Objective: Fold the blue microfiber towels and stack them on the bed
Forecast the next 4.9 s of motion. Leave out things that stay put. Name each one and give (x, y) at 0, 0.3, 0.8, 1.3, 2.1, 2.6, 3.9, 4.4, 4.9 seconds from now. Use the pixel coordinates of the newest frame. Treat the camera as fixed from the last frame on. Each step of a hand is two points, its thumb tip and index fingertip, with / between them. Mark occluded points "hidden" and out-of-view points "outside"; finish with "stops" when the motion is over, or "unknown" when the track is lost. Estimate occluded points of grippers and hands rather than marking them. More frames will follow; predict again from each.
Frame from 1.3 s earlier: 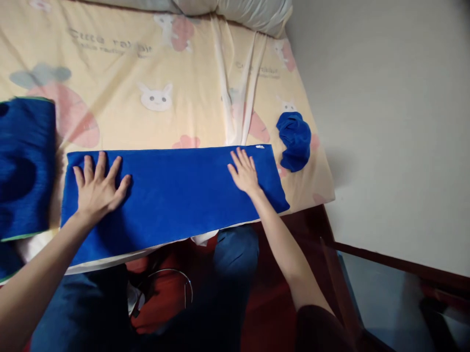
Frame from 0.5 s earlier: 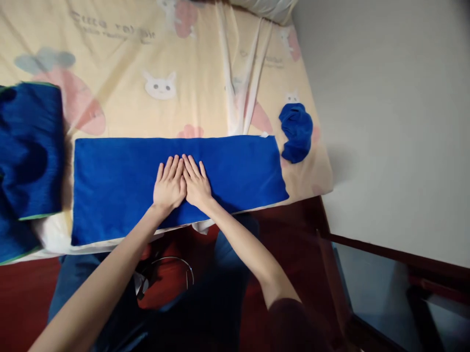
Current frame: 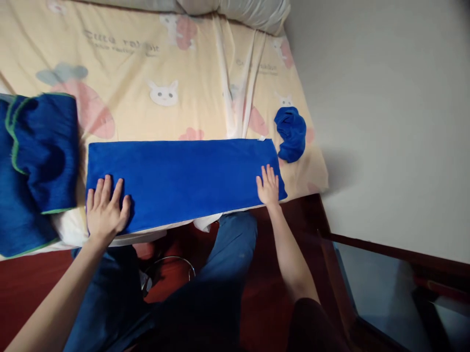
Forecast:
blue microfiber towel with white tag: (192, 181) (192, 181) (192, 181) (192, 181) (192, 181) (192, 181) (203, 181) stops
left hand: (131, 198)/(123, 179) (119, 212)/(107, 194) (103, 241)/(92, 221) (99, 289)/(96, 268) (106, 289)/(101, 268) (164, 193)/(169, 191) (201, 135)/(198, 133) (197, 135)/(198, 132) (194, 115)/(199, 113)
right hand: (259, 177)/(262, 166) (270, 181)/(273, 170) (272, 190)/(279, 183) (203, 248)/(210, 226) (196, 234)/(202, 214) (205, 228)/(203, 216) (208, 220)/(212, 224) (209, 222)/(214, 229) (220, 233)/(225, 237)

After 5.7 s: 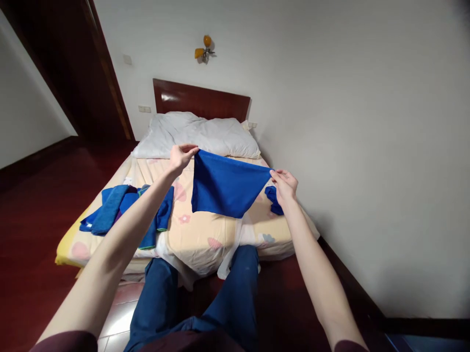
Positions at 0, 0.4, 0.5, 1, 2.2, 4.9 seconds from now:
blue microfiber towel with white tag: (226, 183) (214, 184) (213, 185) (213, 207) (206, 208) (204, 226)
left hand: (200, 149)/(198, 147) (182, 147)/(178, 143) (180, 150)/(177, 147) (179, 178)/(176, 178) (178, 221)/(178, 219) unknown
right hand: (269, 170)/(276, 172) (259, 168)/(264, 165) (258, 171)/(263, 168) (261, 197)/(265, 195) (229, 227)/(232, 229) (222, 213)/(226, 220)

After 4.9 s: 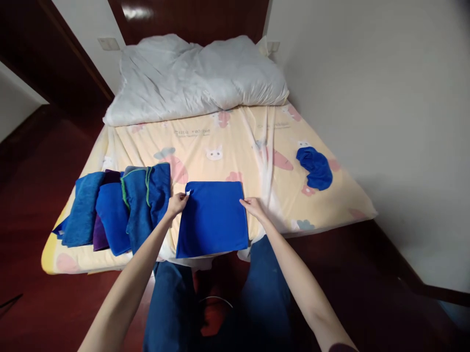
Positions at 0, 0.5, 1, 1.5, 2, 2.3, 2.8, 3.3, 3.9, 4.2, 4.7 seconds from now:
blue microfiber towel with white tag: (214, 217) (215, 215) (215, 215) (216, 199) stops
right hand: (237, 199)/(243, 207) (242, 183)/(241, 187) (237, 185)/(238, 184) (233, 162)/(236, 164) (215, 172)/(213, 166) (218, 177)/(218, 168) (216, 178)/(216, 168) (222, 200)/(221, 189) (213, 214)/(213, 201) (222, 221)/(223, 205) (245, 229)/(241, 214)

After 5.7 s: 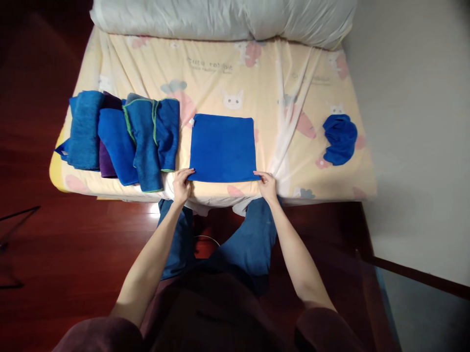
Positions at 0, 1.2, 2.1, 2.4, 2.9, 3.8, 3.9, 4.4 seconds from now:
blue microfiber towel with white tag: (222, 149) (223, 151) (223, 150) (223, 150) (222, 151) (223, 150) (223, 151) (223, 162)
left hand: (187, 181)/(195, 172) (191, 173)/(190, 173) (192, 170)/(190, 168) (190, 171)/(189, 168) (190, 172)/(189, 169) (200, 181)/(204, 166) (198, 179)/(205, 166) (191, 190)/(200, 182)
right hand: (260, 181)/(253, 174) (256, 174)/(256, 176) (255, 173)/(255, 174) (255, 173)/(255, 175) (256, 173)/(256, 173) (249, 180)/(242, 170) (250, 180)/(242, 169) (256, 191)/(246, 184)

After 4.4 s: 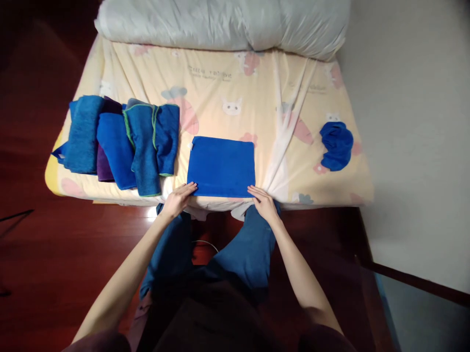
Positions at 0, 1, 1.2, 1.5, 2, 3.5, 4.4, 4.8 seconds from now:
left hand: (189, 195)/(199, 187) (188, 181)/(186, 188) (189, 180)/(187, 186) (189, 180)/(186, 187) (196, 194)/(200, 187) (182, 190)/(191, 180) (185, 181)/(182, 180) (186, 182)/(183, 180)
right hand: (255, 196)/(244, 189) (256, 186)/(258, 195) (256, 186)/(258, 194) (255, 186)/(258, 195) (257, 193)/(254, 192) (256, 196)/(246, 186) (253, 187)/(256, 183) (256, 187)/(258, 182)

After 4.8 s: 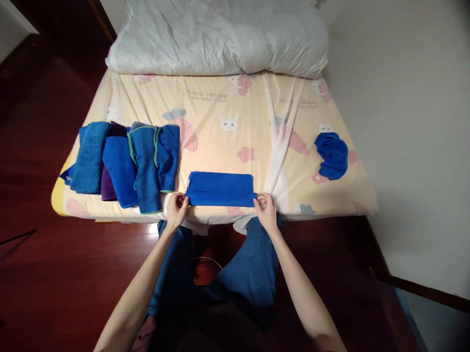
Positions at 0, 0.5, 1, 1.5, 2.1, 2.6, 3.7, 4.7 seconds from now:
left hand: (187, 198)/(184, 195) (205, 208)/(211, 195) (192, 202)/(202, 190) (186, 210)/(198, 197) (189, 199)/(188, 191) (189, 191)/(187, 189) (211, 238)/(209, 229) (193, 193)/(191, 201)
right hand: (256, 200)/(258, 195) (245, 209)/(240, 196) (248, 205)/(242, 192) (250, 208)/(241, 200) (250, 200)/(250, 197) (252, 197)/(253, 201) (241, 209)/(235, 197) (239, 198)/(235, 186)

